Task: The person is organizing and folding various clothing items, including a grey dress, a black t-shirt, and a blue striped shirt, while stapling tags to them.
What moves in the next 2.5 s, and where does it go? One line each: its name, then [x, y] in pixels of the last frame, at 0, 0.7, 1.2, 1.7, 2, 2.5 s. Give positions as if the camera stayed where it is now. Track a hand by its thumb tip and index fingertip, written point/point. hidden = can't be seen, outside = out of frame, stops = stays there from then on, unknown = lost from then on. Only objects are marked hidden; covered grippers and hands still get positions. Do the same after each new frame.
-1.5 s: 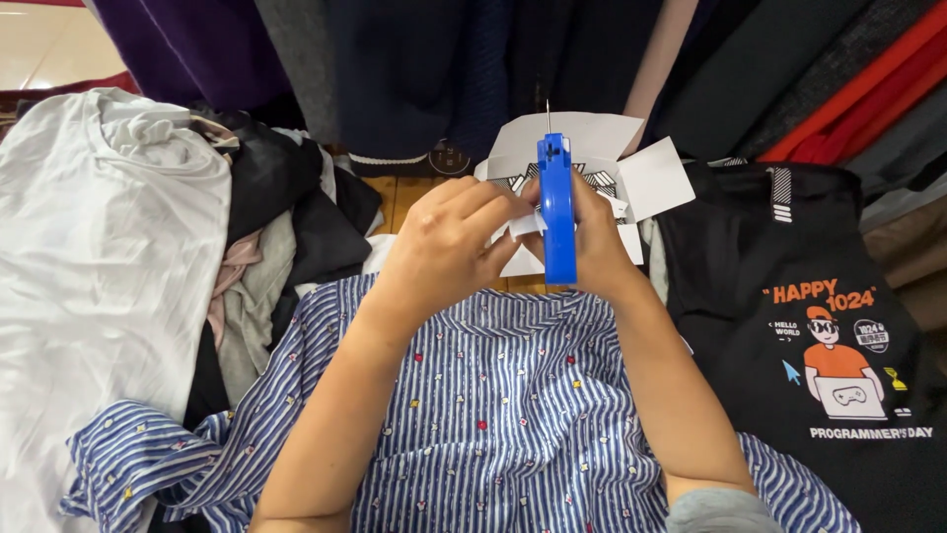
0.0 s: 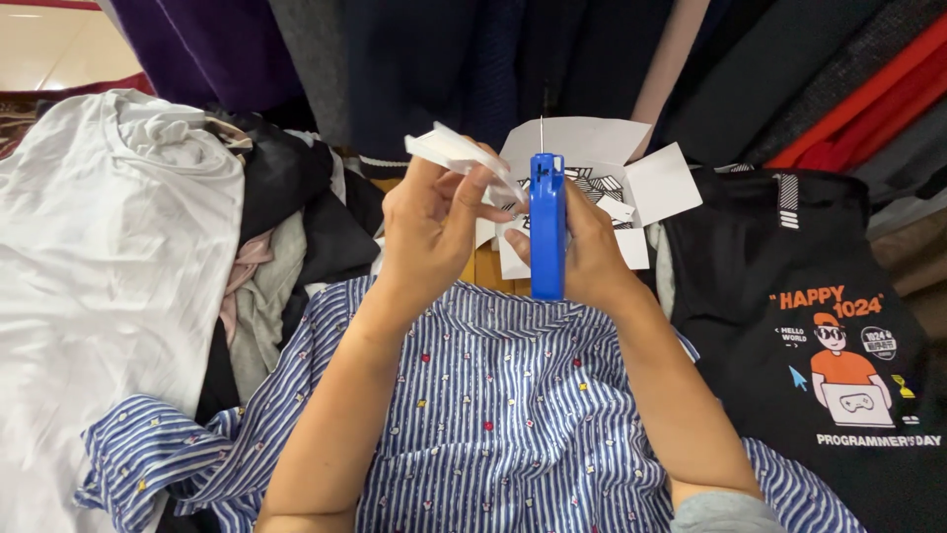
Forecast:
blue tagging gun: [547, 227] [535, 237] [532, 235] [531, 238] [529, 239] [525, 244]
strip of white plastic tag fasteners: [466, 158] [484, 185] [487, 207] [476, 185] [455, 176] [446, 188]
left hand: [484, 168]/[486, 158] [510, 184]/[498, 173] [491, 188]/[513, 181] [505, 185]/[506, 164] [498, 178]/[501, 176] [484, 180]/[496, 178]
right hand: [508, 234]/[529, 204] [501, 238]/[518, 204] [505, 236]/[518, 210] [497, 245]/[514, 220] [501, 239]/[528, 217] [537, 234]/[548, 231]

